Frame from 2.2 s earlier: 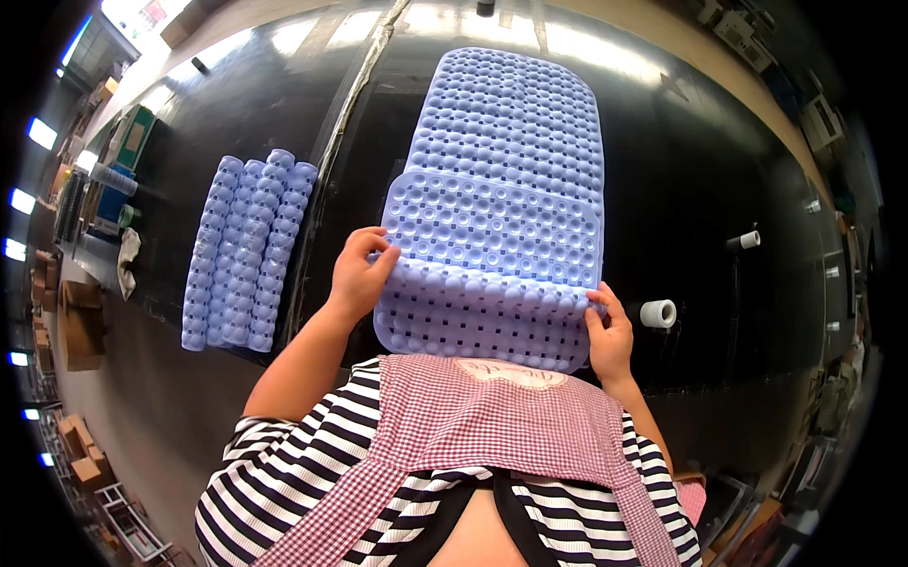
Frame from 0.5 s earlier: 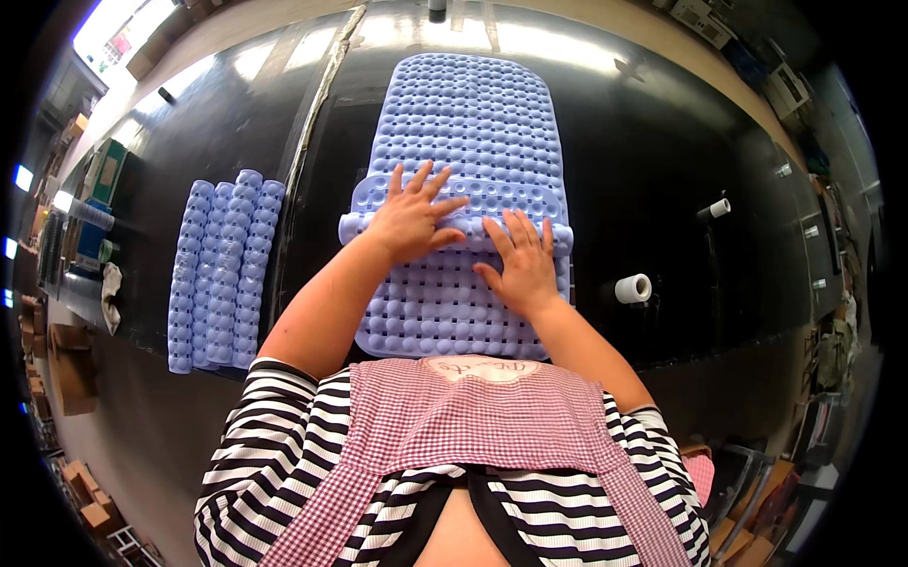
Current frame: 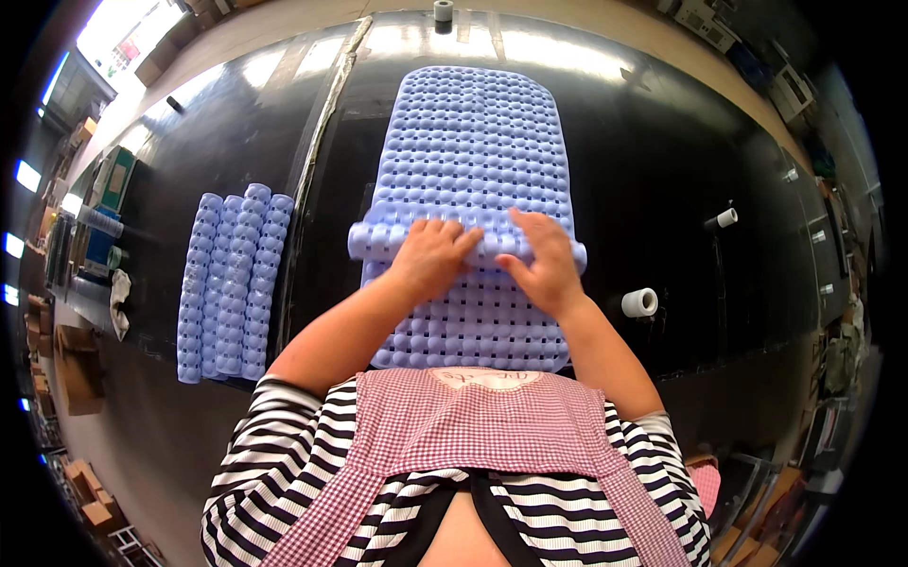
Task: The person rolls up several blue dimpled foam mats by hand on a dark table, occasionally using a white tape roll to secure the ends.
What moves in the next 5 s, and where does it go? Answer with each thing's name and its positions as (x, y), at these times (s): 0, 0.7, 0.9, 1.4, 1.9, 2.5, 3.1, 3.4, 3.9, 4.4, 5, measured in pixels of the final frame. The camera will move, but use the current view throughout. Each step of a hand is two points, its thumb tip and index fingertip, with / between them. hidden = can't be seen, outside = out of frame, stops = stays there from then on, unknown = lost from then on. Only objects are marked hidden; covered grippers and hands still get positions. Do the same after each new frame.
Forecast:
blue dimpled mat: (475, 244) (471, 287) (472, 287) (470, 292) (469, 300) (463, 231) (462, 175) (468, 252) (475, 215) (484, 188) (473, 209)
white tape roll: (640, 303) (621, 267) (516, 293) (498, 305) (475, 344) (478, 267) (489, 151) (482, 306) (495, 179) (492, 230) (485, 165)
left hand: (464, 267)/(477, 235) (460, 309)/(475, 273) (465, 309)/(477, 271) (483, 313)/(489, 301) (461, 282)/(450, 257) (448, 260)/(448, 209) (444, 195)/(452, 163) (447, 276)/(451, 247) (455, 246)/(465, 222) (463, 208)/(467, 174) (456, 244)/(464, 216)
right hand: (501, 257)/(512, 221) (622, 255)/(620, 252) (512, 280)/(513, 274) (478, 299)/(483, 275) (461, 331)/(504, 253) (469, 269)/(469, 245) (486, 143)/(476, 142) (475, 305)/(471, 274) (494, 172)/(490, 171) (483, 235)/(486, 207) (482, 162)/(479, 165)

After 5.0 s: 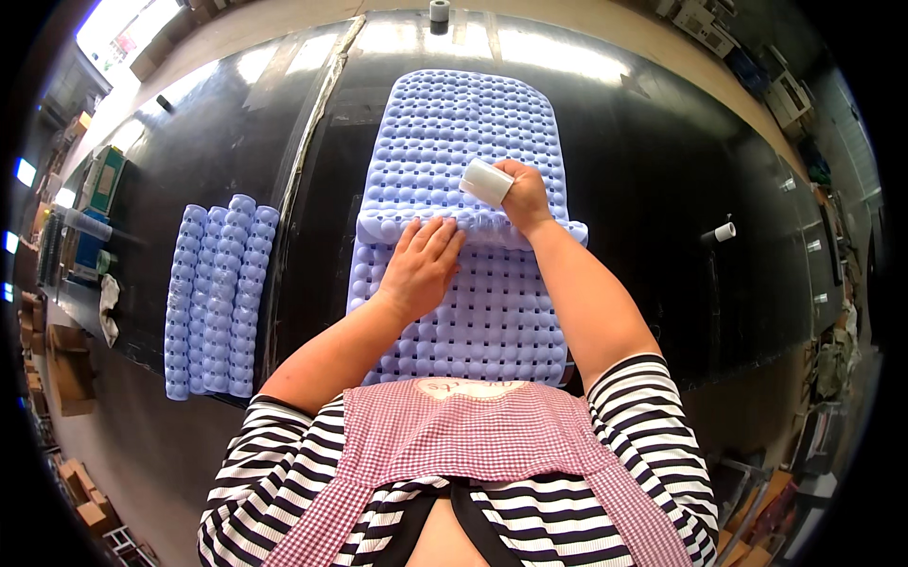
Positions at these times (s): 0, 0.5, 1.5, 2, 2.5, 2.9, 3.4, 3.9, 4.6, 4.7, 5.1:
blue dimpled mat: (472, 228) (464, 193) (201, 284) stops
blue dimpled mat: (454, 191) (454, 191) (454, 191) (445, 291) (557, 145) (488, 226) (482, 270) (477, 298) (478, 289) (479, 286) (481, 296)
white tape roll: (487, 181) (471, 255) (641, 332) stops
left hand: (452, 261)/(462, 233) (455, 205)/(446, 184) (347, 327)/(329, 305) (370, 340)/(355, 292) unknown
right hand: (483, 176)/(480, 179) (471, 254)/(463, 243) (583, 339)/(602, 318) (559, 341)/(577, 300) unknown

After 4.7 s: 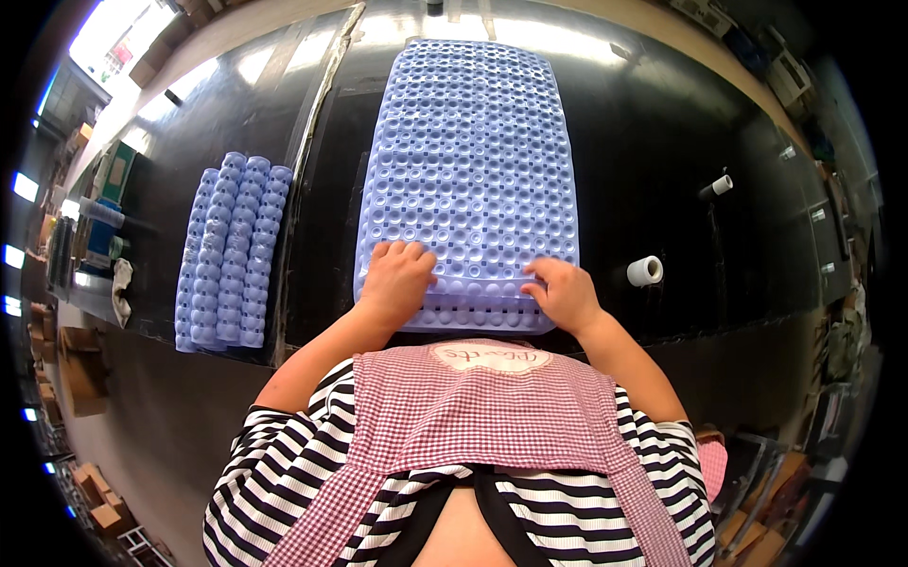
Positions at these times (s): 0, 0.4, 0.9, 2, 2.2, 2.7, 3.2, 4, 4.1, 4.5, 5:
blue dimpled mat: (470, 170) (470, 172) (468, 172) (465, 173) (466, 179) (467, 159) (471, 146) (460, 149) (460, 145) (435, 133) (463, 153)
left hand: (427, 279)/(425, 276) (415, 300)/(433, 283) (416, 279)/(424, 271) (442, 286)/(445, 245) (466, 231)/(449, 185) (464, 158)/(459, 145) (445, 171)/(455, 151) (478, 197)/(476, 193) (483, 199)/(482, 192) (476, 199)/(469, 160) (470, 189)/(446, 154)
right hand: (527, 293)/(528, 284) (530, 306)/(522, 289) (531, 293)/(532, 284) (519, 298)/(522, 252) (506, 240)/(524, 189) (498, 221)/(501, 183) (508, 175)/(500, 151) (516, 226)/(517, 209) (511, 217)/(512, 199) (482, 185)/(482, 163) (498, 196)/(500, 169)

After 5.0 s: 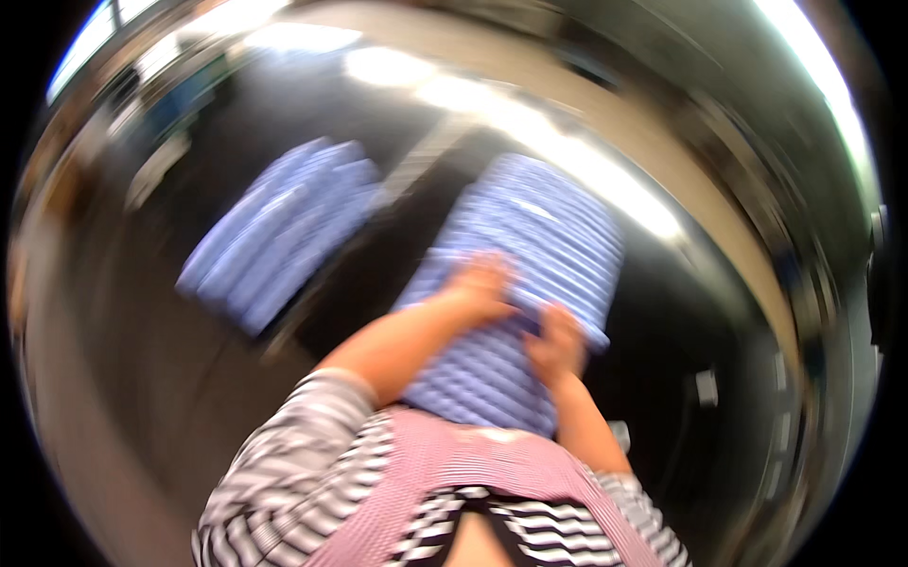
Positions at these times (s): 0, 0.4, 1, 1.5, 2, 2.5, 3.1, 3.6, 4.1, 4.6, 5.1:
blue dimpled mat: (522, 276) (538, 284) (507, 306) (527, 280) (511, 297) (495, 345) (497, 350) (506, 340) (509, 344) (498, 340) (512, 349)
white tape roll: (620, 435) (620, 435) (620, 435) (620, 435) (620, 435) (620, 435) (620, 435) (620, 435) (608, 442) (531, 346) (503, 375)
left hand: (514, 311)/(510, 271) (470, 279)/(492, 263) (455, 317)/(479, 294) (504, 271)/(510, 255) (472, 309)/(497, 285) (418, 321)/(420, 295) (436, 308)/(439, 287) (478, 350)/(513, 334) (471, 344)/(509, 334) (483, 359)/(508, 325) (514, 354)/(518, 352)
right hand: (533, 330)/(548, 309) (530, 301)/(527, 293) (492, 315)/(514, 290) (520, 306)/(523, 290) (512, 324)/(518, 302) (556, 395)/(567, 381) (556, 391)/(563, 374) (520, 367)/(535, 346) (615, 440)/(615, 432) (527, 337)/(524, 340) (493, 362)/(519, 335)

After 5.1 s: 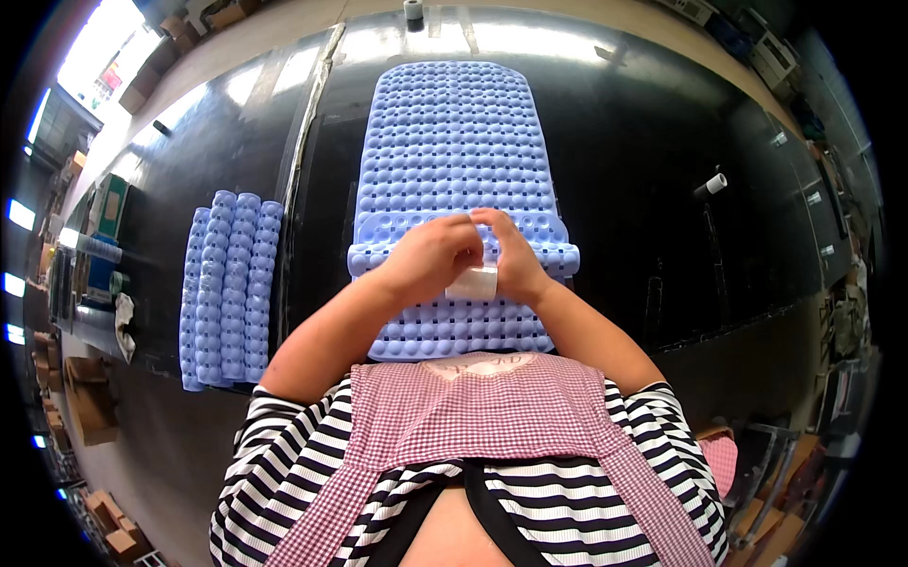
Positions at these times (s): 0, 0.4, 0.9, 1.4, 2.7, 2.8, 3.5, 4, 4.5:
blue dimpled mat: (464, 255) (460, 266) (451, 211) (444, 155) (444, 140) (439, 132) (441, 211) (443, 160) (411, 157)
white tape roll: (472, 285) (466, 325) (458, 184) (450, 178) (461, 111) (455, 110) (466, 239) (458, 137) (544, 244)
left hand: (470, 258)/(472, 255) (455, 250)/(447, 234) (435, 248)/(441, 206) (435, 191)/(443, 160) (437, 202)/(442, 163) (438, 180)/(440, 141) (442, 239)/(441, 214) (449, 202)/(448, 159) (444, 187)/(425, 161)
right hand: (459, 277)/(469, 235) (458, 313)/(488, 232) (458, 183)/(455, 177) (453, 179)/(446, 171) (461, 119)/(453, 121) (460, 119)/(453, 121) (465, 250)/(462, 223) (466, 143)/(461, 142) (556, 235)/(542, 233)

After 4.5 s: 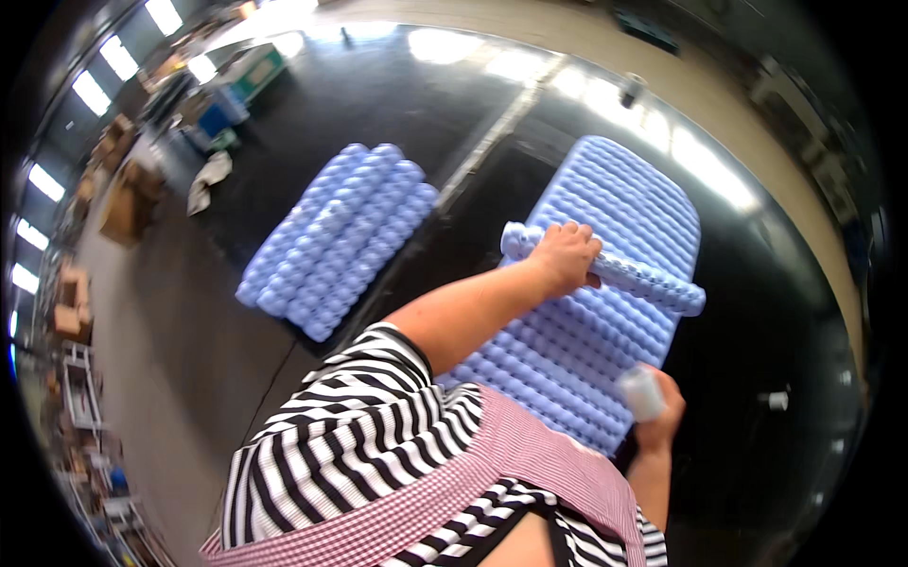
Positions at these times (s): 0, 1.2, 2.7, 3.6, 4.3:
blue dimpled mat: (606, 266) (311, 240) stops
blue dimpled mat: (582, 309) (587, 305) (600, 298) (627, 322) (600, 317)
white tape roll: (641, 393) (674, 448) stops
left hand: (589, 282)/(587, 249) (468, 359)/(454, 316) (513, 336)/(535, 318) (515, 377)/(526, 372) (519, 369)/(538, 370)
right hand: (649, 384)/(639, 373) (586, 434)/(632, 421) (567, 432)/(578, 409) (596, 425)/(599, 429) (536, 393)/(549, 382)

